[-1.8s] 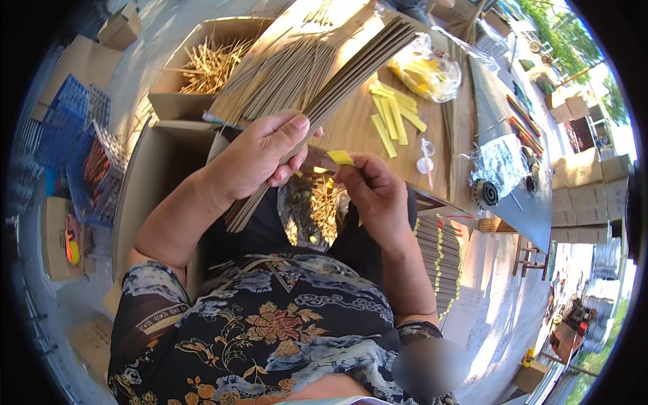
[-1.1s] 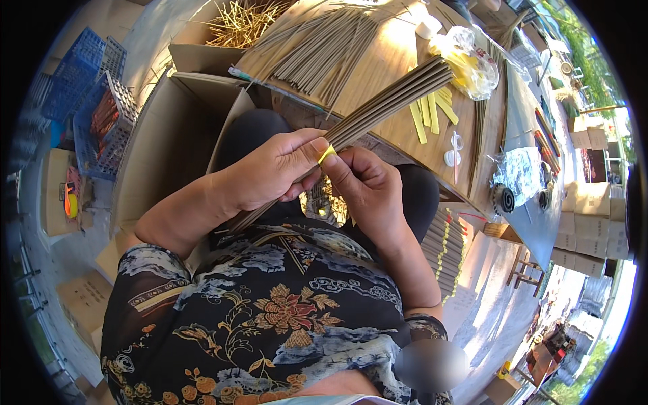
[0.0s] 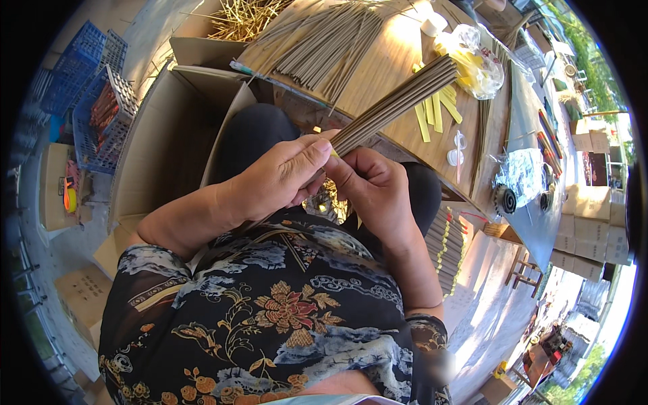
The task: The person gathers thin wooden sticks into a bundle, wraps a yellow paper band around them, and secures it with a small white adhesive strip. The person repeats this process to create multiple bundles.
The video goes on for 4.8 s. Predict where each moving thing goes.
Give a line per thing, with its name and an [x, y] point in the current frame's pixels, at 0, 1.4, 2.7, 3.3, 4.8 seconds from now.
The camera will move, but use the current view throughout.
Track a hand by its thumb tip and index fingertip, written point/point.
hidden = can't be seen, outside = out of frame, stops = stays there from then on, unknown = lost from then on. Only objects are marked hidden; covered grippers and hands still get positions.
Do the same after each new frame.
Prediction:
bundle of thin brown sticks: [336, 145] [373, 150] [380, 169] [368, 138] [343, 106]
yellow paper band: [330, 150] [362, 143] [347, 161] [346, 132] [418, 105]
thin brown stick: hidden hidden [479, 149] [449, 115] [395, 80]
left hand: [326, 143]/[343, 139] [361, 162]/[375, 130] [356, 157]/[377, 149] [347, 121]/[368, 154] [325, 101]/[356, 120]
right hand: [331, 163]/[336, 183] [359, 173]/[357, 177] [363, 193]/[360, 180] [355, 160]/[359, 162] [411, 115]/[412, 121]

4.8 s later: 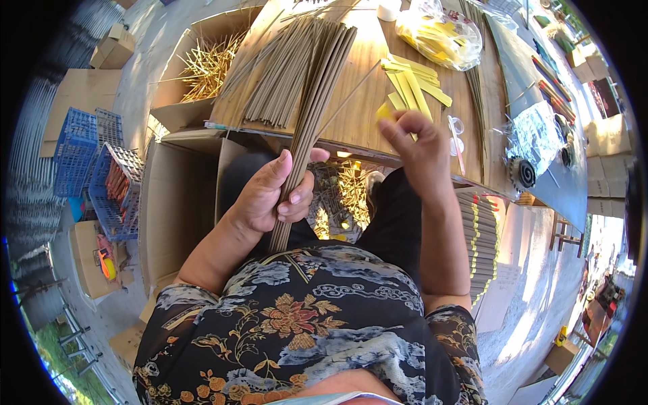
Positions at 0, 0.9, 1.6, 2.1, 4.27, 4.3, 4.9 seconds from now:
bundle of thin brown sticks: [303, 147] [262, 150] [217, 150] [225, 158] [254, 140] [256, 137] [267, 117]
yellow paper band: [386, 113] hidden [402, 103] stops
thin brown stick: [347, 98] [309, 69] hidden hidden hidden hidden hidden
left hand: [283, 150]/[321, 156] [246, 153]/[273, 169] [206, 156]/[237, 144] [216, 160]/[239, 171] [265, 145]/[280, 146] [270, 143]/[280, 145] [264, 103]/[276, 115]
right hand: [381, 127]/[387, 132] [295, 63]/[302, 87] [231, 117]/[227, 109] [233, 163]/[242, 150] [220, 78]/[237, 97] [219, 80]/[237, 98] [324, 95]/[337, 103]

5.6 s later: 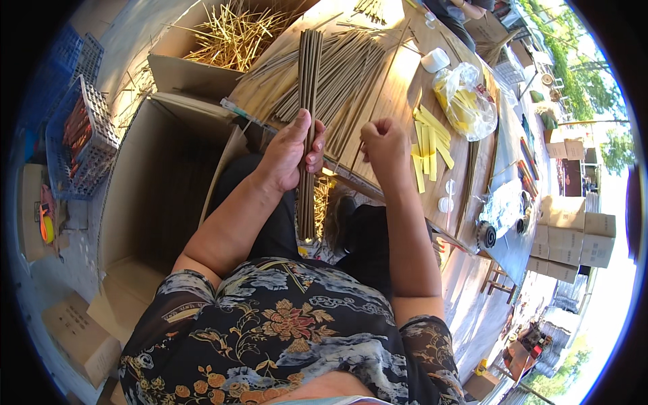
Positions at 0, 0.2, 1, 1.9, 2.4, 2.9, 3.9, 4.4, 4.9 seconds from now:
bundle of thin brown sticks: [308, 134] [306, 136] [300, 144] [316, 141] [391, 113] [428, 119] [435, 101] [445, 105] [444, 113]
thin brown stick: [370, 113] [321, 87] [300, 106] hidden hidden hidden hidden hidden hidden
left hand: [302, 111]/[322, 128] [302, 110]/[320, 127] [292, 106]/[310, 121] [327, 117]/[334, 128] [443, 50]/[436, 75] [477, 139]/[465, 131] [499, 94]/[490, 85] [522, 102]/[506, 92] [522, 123]/[502, 118]
right hand: [366, 127]/[366, 136] [320, 166]/[327, 165] [307, 182]/[310, 165] [297, 209]/[308, 191] [352, 206]/[360, 198] [381, 139]/[383, 127] [388, 129]/[392, 134] [394, 130]/[398, 136] [388, 126]/[391, 123]

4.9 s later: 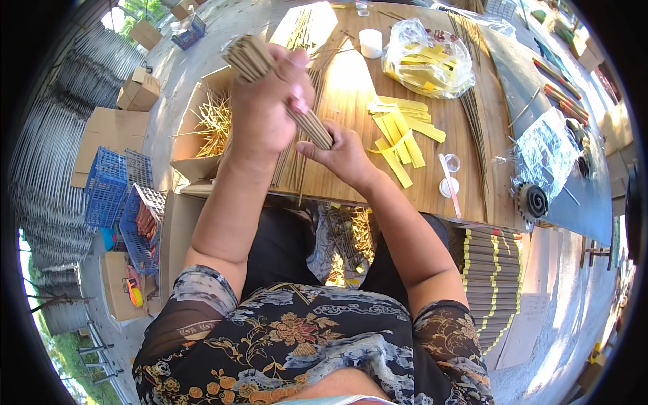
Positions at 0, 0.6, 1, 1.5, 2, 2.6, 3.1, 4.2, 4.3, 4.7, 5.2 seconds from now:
bundle of thin brown sticks: [296, 109] [274, 160] [272, 203] [249, 242] [246, 243] [257, 239] [252, 257] [245, 257] [245, 258] [235, 256] [195, 226]
left hand: [292, 55]/[285, 74] [238, 56]/[242, 83] [245, 134]/[251, 159] [182, 157]/[199, 177] [181, 159]/[196, 183] [184, 150]/[196, 170] [204, 196]/[219, 221] [226, 248]/[232, 264] [228, 251]/[231, 264] [232, 250]/[237, 258] [185, 247]/[196, 247]
right hand: [298, 147]/[310, 140] [275, 202]/[289, 211] [271, 232]/[286, 236] [258, 265]/[277, 270] [256, 266]/[276, 271] [277, 268]/[296, 273] [269, 281]/[285, 285] [280, 281]/[297, 273] [281, 279]/[298, 271] [265, 295]/[274, 287] [264, 292]/[276, 279]

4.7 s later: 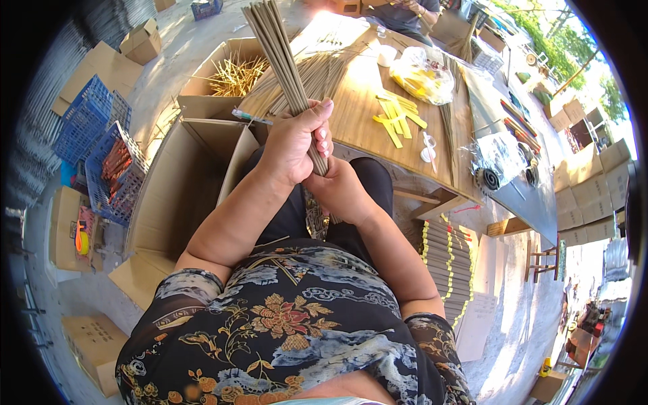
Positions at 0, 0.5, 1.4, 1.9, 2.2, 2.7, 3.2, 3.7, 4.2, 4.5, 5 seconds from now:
bundle of thin brown sticks: [305, 122] [276, 92] [349, 151] [347, 150] [347, 159] [340, 154] [336, 164] [331, 157] [328, 156] [332, 149] [308, 137]
left hand: [328, 100]/[319, 113] [306, 76]/[298, 89] [356, 182]/[350, 176] [349, 179]/[340, 179] [350, 193]/[339, 195] [343, 192]/[334, 192] [338, 194]/[331, 199] [325, 169]/[327, 182] [307, 157]/[319, 186] [311, 156]/[316, 181] [297, 138]/[303, 161]
right hand: [300, 178]/[307, 176] [284, 191]/[296, 184] [383, 94]/[377, 120] [372, 94]/[367, 117] [380, 103]/[376, 130] [368, 98]/[364, 125] [360, 110]/[360, 132] [351, 107]/[355, 131] [340, 107]/[344, 131] [340, 104]/[343, 125] [384, 120]/[389, 113]

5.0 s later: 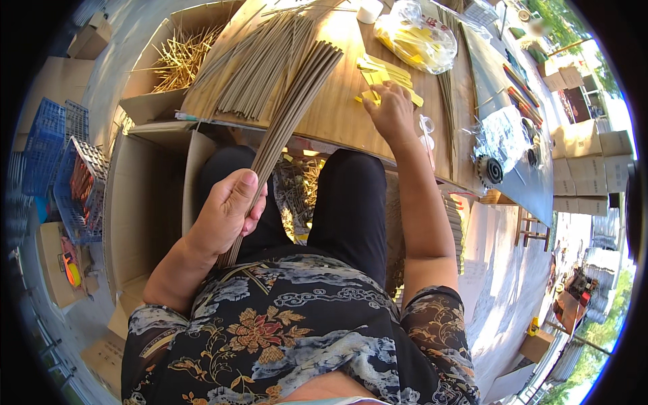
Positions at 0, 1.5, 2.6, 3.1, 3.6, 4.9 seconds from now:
bundle of thin brown sticks: [265, 162] [266, 202] [272, 187] [285, 226] [297, 247] [302, 205]
yellow paper band: [369, 97] [257, 209] [234, 181] [256, 216] [263, 238] [287, 221]
left hand: [249, 172]/[264, 195] [247, 208]/[278, 226] [259, 211]/[261, 168] [274, 235]/[295, 195] [276, 255]/[290, 185] [280, 226]/[289, 200]
right hand: [369, 99]/[376, 89] [266, 217]/[282, 227] [274, 217]/[279, 211] [286, 252]/[271, 237] [292, 278]/[275, 248] [295, 204]/[299, 197]

